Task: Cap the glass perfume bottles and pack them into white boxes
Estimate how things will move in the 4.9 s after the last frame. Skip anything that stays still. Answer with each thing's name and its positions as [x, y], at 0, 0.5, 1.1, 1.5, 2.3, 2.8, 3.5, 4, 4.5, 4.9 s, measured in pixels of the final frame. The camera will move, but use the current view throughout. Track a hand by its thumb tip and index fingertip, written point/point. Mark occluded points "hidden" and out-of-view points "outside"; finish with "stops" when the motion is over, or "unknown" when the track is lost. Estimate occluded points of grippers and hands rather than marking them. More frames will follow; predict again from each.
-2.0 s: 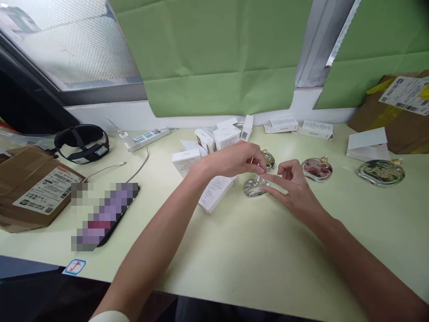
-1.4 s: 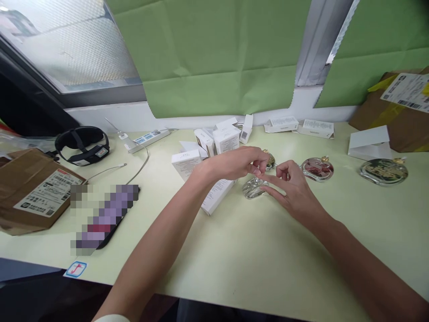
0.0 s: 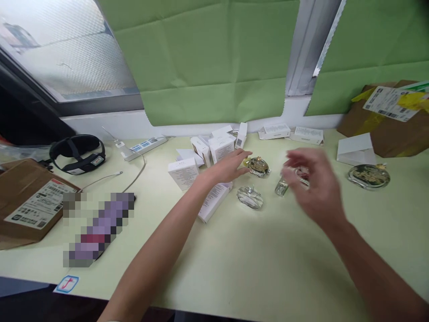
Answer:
clear oval glass perfume bottle: [250, 198] [250, 197] [252, 196] [251, 197] [251, 197] [252, 197] [251, 198] [250, 195] [256, 180] [249, 152]
silver bottle cap: hidden [271, 170] [283, 164] [255, 182] [253, 182] [254, 184] [253, 189] [254, 186] [275, 163] [275, 138]
white perfume box with printed text: [214, 202] [214, 202] [214, 202] [214, 202] [214, 202] [214, 202] [207, 200] [226, 170] [230, 170] [233, 180]
left hand: [251, 168]/[253, 155] [244, 202]/[244, 190] [251, 204]/[242, 192] [242, 196]/[242, 185] [249, 175]/[245, 183] [242, 180]/[242, 183] [220, 196]/[221, 187] [227, 164]/[227, 167] [237, 169]/[237, 171] [241, 167]/[247, 172]
right hand: [284, 171]/[286, 151] [274, 176]/[271, 168] [285, 165]/[280, 162] [257, 185]/[253, 186] [255, 185]/[255, 189] [254, 184]/[257, 189] [254, 200]/[254, 195] [252, 198]/[256, 193] [266, 179]/[264, 172] [260, 156]/[261, 143]

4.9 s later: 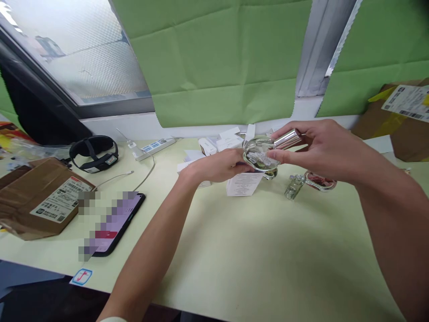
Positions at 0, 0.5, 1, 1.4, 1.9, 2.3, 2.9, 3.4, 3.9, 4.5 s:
clear oval glass perfume bottle: [260, 154] [251, 164] [254, 166] [254, 168] [252, 170] [254, 169] [256, 173] [258, 176] stops
silver bottle cap: [288, 140] [278, 153] [279, 155] [278, 156] [270, 157] [268, 155] [267, 162] [266, 165] [266, 166] [266, 170]
white perfume box with printed text: [244, 182] [248, 187] [248, 191] [259, 192] [257, 190] [259, 190] [261, 191] stops
left hand: [250, 169]/[255, 174] [248, 178]/[251, 173] [245, 181]/[250, 176] [249, 186]/[253, 179] [249, 186]/[246, 179] [254, 187]/[252, 178] [257, 192]/[257, 179] [260, 190]/[257, 179] [261, 189]/[258, 177] [262, 189]/[254, 178]
right hand: [271, 158]/[271, 144] [269, 169]/[262, 157] [273, 168]/[265, 162] [268, 170]/[261, 162] [268, 166]/[255, 161] [272, 167]/[261, 156] [270, 172]/[260, 169] [268, 176]/[260, 173] [266, 176]/[261, 172] [263, 178]/[262, 178]

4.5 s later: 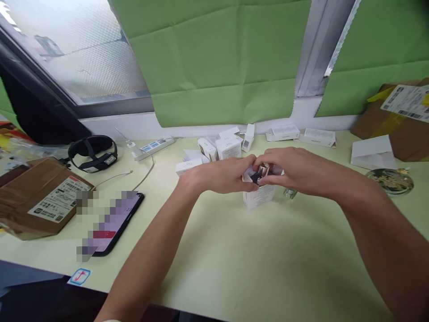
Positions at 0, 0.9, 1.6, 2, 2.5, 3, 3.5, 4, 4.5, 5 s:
silver bottle cap: [264, 170] hidden hidden [260, 178] [259, 178] [259, 179] [258, 180] stops
white perfume box with printed text: [259, 192] [260, 193] [260, 189] [264, 186] [266, 186] [267, 187] [258, 188] stops
left hand: [261, 189]/[253, 178] [260, 189]/[255, 178] [258, 187]/[263, 175] [253, 182]/[262, 172] [263, 175]/[267, 173] [270, 176]/[266, 172] [256, 168]/[256, 173] [250, 172]/[256, 170] [250, 176]/[257, 169] [249, 175]/[258, 166]
right hand: [262, 177]/[261, 178] [256, 172]/[263, 182] [264, 180]/[270, 192] [276, 168]/[275, 171] [286, 168]/[276, 158] [285, 176]/[279, 175] [275, 176]/[274, 179] [268, 180]/[269, 177] [264, 178]/[268, 175] [259, 171]/[272, 174]

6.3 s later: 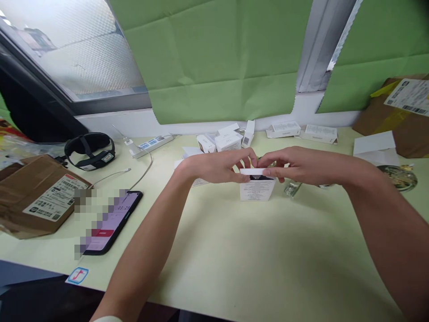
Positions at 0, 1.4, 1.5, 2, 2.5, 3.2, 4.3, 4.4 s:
white perfume box with printed text: [257, 186] [257, 187] [257, 187] [257, 186] [267, 178] [250, 125] [251, 140] [252, 140]
left hand: [253, 178]/[256, 170] [258, 175]/[252, 171] [259, 174]/[253, 173] [259, 176]/[257, 173] [285, 196]/[277, 164] [253, 125]/[245, 117] [250, 132]/[253, 130] [249, 133]/[252, 132]
right hand: [265, 174]/[260, 176] [266, 171]/[259, 172] [265, 172]/[259, 172] [262, 175]/[258, 167] [305, 131]/[301, 128] [351, 111]/[339, 112] [401, 95]/[388, 96] [402, 94]/[391, 94]

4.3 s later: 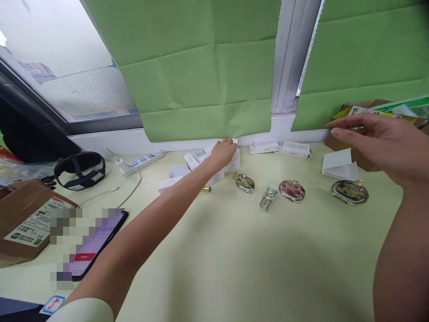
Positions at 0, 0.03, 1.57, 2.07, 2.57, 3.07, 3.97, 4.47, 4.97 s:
white perfume box with printed text: [232, 160] [232, 160] [222, 161] stops
white perfume box with rose picture: [296, 149] [296, 149] [296, 149] [295, 153] [292, 139] [231, 222] [234, 193] stops
left hand: [231, 153]/[234, 150] [229, 153]/[234, 152] [227, 166]/[235, 165] [222, 164]/[232, 164] [246, 175]/[250, 168] [221, 198]/[223, 200] [223, 211]/[217, 184] [234, 223]/[229, 194] [233, 224]/[227, 193]

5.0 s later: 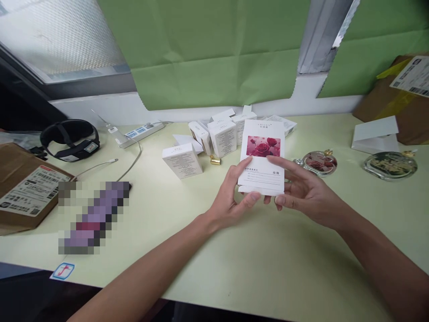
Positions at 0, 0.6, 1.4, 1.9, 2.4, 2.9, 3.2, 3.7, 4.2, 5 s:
left hand: [258, 194]/[251, 158] [250, 191]/[251, 160] [260, 202]/[254, 166] [260, 200]/[254, 170] [254, 198]/[254, 167] [256, 199]/[256, 169] stops
right hand: [276, 200]/[268, 159] [276, 195]/[268, 161] [273, 201]/[269, 162] [272, 201]/[270, 170] stops

